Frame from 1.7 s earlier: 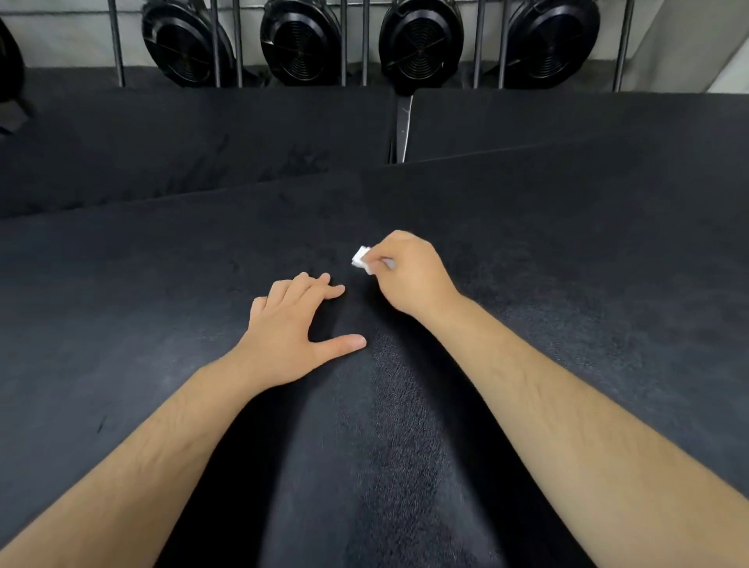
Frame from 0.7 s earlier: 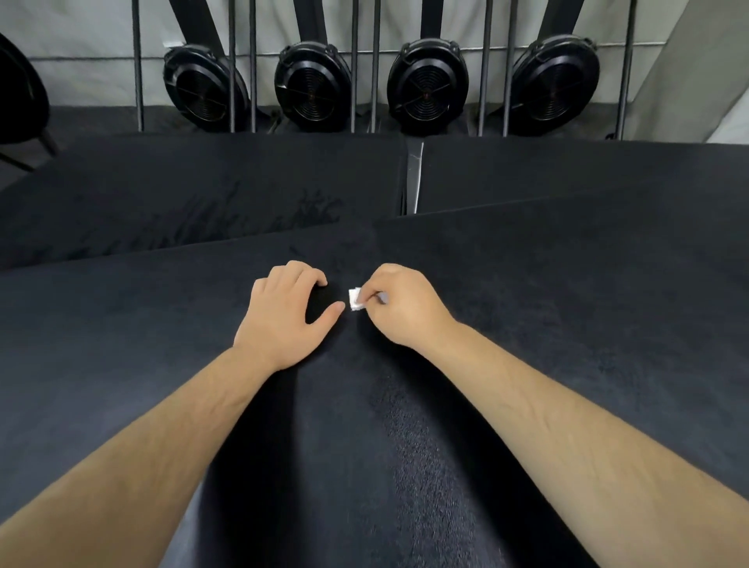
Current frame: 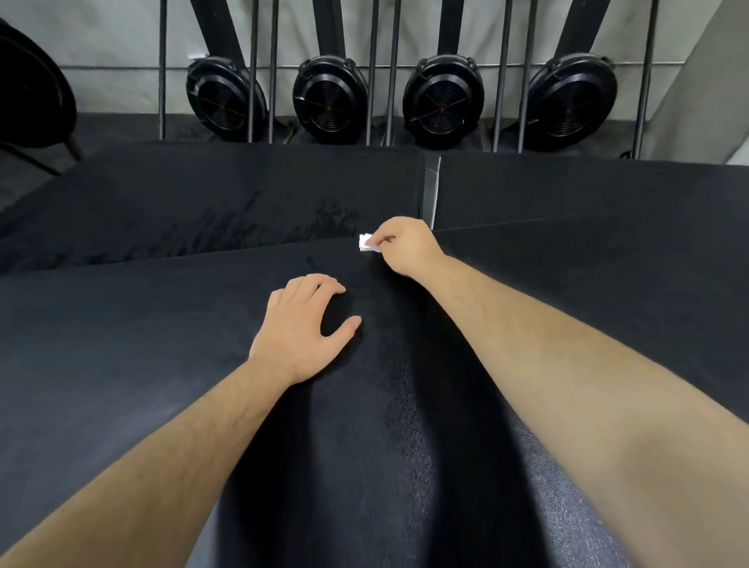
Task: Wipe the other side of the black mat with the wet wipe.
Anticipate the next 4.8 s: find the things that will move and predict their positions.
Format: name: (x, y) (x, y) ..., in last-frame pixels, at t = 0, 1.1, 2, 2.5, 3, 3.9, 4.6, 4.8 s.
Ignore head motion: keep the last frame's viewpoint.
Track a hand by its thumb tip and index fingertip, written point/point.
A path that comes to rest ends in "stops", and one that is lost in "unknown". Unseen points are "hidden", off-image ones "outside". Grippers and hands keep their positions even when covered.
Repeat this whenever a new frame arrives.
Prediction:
folded white wet wipe: (370, 242) (331, 267) (361, 294) (368, 303) (346, 369) (405, 386) (363, 487) (344, 467)
left hand: (355, 317)/(342, 292) (341, 311)/(332, 282) (326, 313)/(334, 290) (330, 312)/(318, 317) (324, 367)/(321, 328) (334, 428)/(334, 381) (323, 513)/(324, 442) (325, 518)/(324, 446)
right hand: (389, 241)/(369, 245) (347, 262)/(327, 267) (381, 292)/(360, 298) (385, 301)/(366, 303) (370, 368)/(346, 375) (428, 387)/(404, 389) (392, 485)/(362, 496) (360, 473)/(335, 481)

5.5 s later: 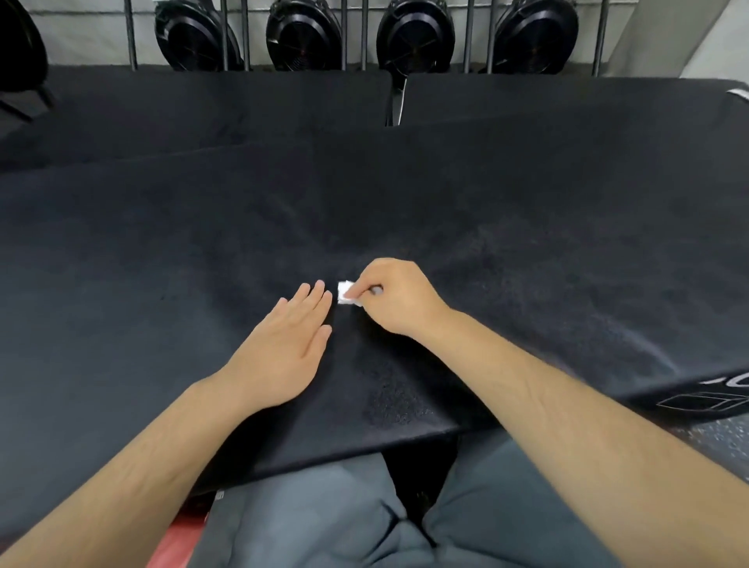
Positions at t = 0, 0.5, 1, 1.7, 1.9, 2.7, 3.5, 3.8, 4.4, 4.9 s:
folded white wet wipe: (350, 293) (362, 322) (371, 319) (400, 355) (398, 407) (368, 449) (318, 412) (324, 391) (329, 383) (299, 402)
left hand: (325, 324)/(326, 285) (323, 342)/(327, 336) (324, 352)/(330, 342) (334, 367)/(359, 372) (336, 374)/(358, 379) (329, 378)/(353, 382) (289, 370)/(319, 376) (298, 378)/(324, 370) (294, 388)/(317, 373) (282, 377)/(295, 360)
right hand: (366, 292)/(345, 298) (383, 319)/(361, 325) (390, 326)/(371, 331) (422, 362)/(402, 365) (420, 406)/(402, 416) (396, 435)/(377, 448) (333, 414)/(317, 416) (337, 395)/(320, 395) (338, 384)/(324, 393) (309, 412)/(298, 424)

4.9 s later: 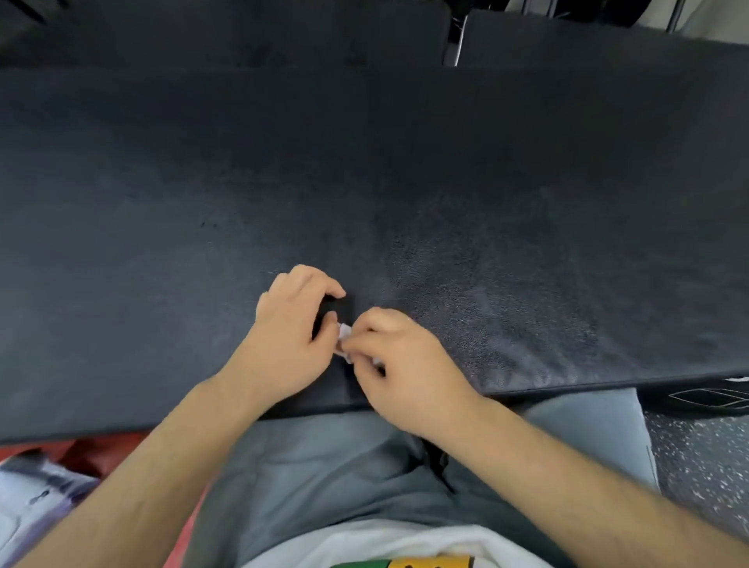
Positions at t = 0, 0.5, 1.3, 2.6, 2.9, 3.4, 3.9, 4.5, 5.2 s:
folded white wet wipe: (346, 342) (348, 310) (348, 278) (336, 237) (336, 232) (352, 195) (339, 167) (340, 175) (352, 157)
left hand: (329, 315)/(342, 300) (324, 296)/(337, 291) (320, 295)/(333, 287) (320, 281)/(329, 251) (319, 282)/(328, 264) (329, 256)/(322, 229) (331, 231)/(318, 191) (326, 215)/(323, 199) (324, 193)/(323, 178)
right hand: (356, 353)/(344, 363) (349, 310)/(338, 316) (369, 303)/(348, 284) (335, 258)/(322, 243) (328, 257)/(317, 239) (360, 211)/(343, 201) (330, 181)/(322, 171) (344, 186)/(332, 176) (347, 169)/(339, 169)

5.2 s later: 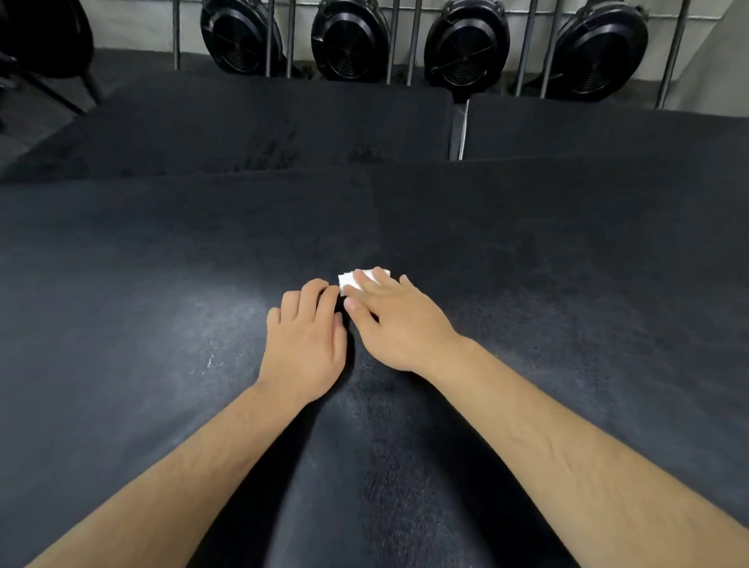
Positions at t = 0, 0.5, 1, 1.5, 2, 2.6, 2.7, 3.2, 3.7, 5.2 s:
folded white wet wipe: (362, 281) (350, 266) (358, 247) (349, 252) (356, 220) (350, 222) (349, 214) (355, 189) (343, 163) (314, 222)
left hand: (331, 318)/(331, 297) (331, 318)/(328, 296) (332, 320)/(329, 302) (323, 264)/(319, 270) (334, 255)/(321, 260) (321, 244)/(325, 232) (321, 241)/(326, 231) (316, 235)/(319, 215) (319, 230)/(315, 213) (286, 225)/(292, 228)
right hand: (356, 299)/(347, 291) (356, 280)/(346, 263) (351, 261)/(347, 258) (344, 268)/(336, 259) (356, 228)/(348, 218) (345, 231)/(336, 229) (354, 219)/(344, 210) (354, 196)/(350, 194) (357, 172)/(348, 175) (313, 239)/(294, 236)

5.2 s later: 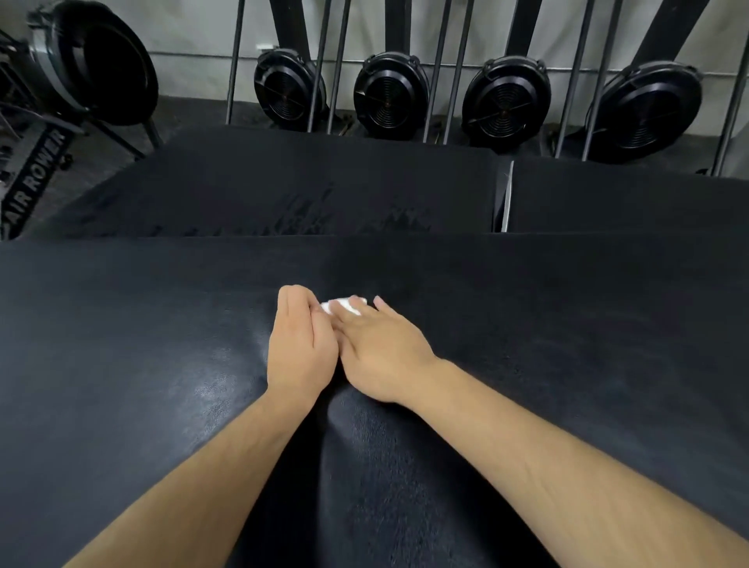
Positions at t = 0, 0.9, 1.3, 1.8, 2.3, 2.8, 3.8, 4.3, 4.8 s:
folded white wet wipe: (343, 307) (366, 319) (367, 348) (331, 419) (360, 414) (333, 488) outside outside outside
left hand: (312, 310)/(318, 313) (304, 373)/(308, 348) (310, 385)/(312, 347) (302, 437)/(309, 379) (306, 455)/(312, 391) (290, 525)/(313, 460) outside/(313, 535) outside/(317, 560) outside/(325, 566)
right hand: (340, 329)/(319, 319) (361, 335)/(358, 324) (350, 376)/(351, 350) (315, 466)/(312, 420) (360, 449)/(358, 419) (313, 537)/(313, 493) outside outside outside

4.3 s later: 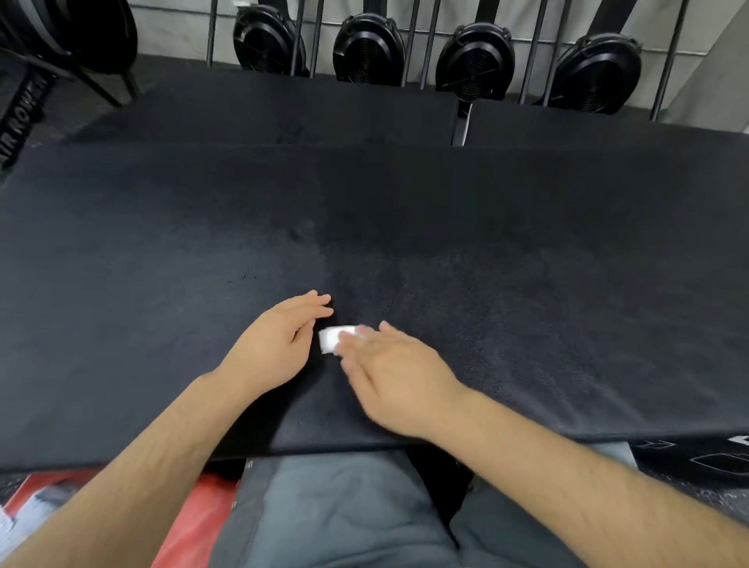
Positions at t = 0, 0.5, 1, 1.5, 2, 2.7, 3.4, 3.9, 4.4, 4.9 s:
folded white wet wipe: (337, 340) (356, 333) (354, 368) (357, 352) (348, 424) (310, 439) (272, 438) (294, 428) (316, 444) (306, 482)
left hand: (305, 319)/(328, 310) (323, 327)/(334, 307) (317, 350)/(333, 342) (316, 369)/(332, 353) (305, 385)/(329, 354) (300, 394)/(324, 361) (235, 379)/(261, 362) (229, 379)/(270, 360) (247, 398)/(287, 377) (252, 397)/(283, 393)
right hand: (355, 356)/(345, 353) (361, 348)/(359, 354) (385, 375)/(362, 379) (376, 354)/(355, 356) (379, 418)/(349, 427) (346, 431)/(312, 442) (295, 425)/(269, 441) (326, 451)/(294, 433) (369, 457)/(342, 460) (319, 480)/(320, 482)

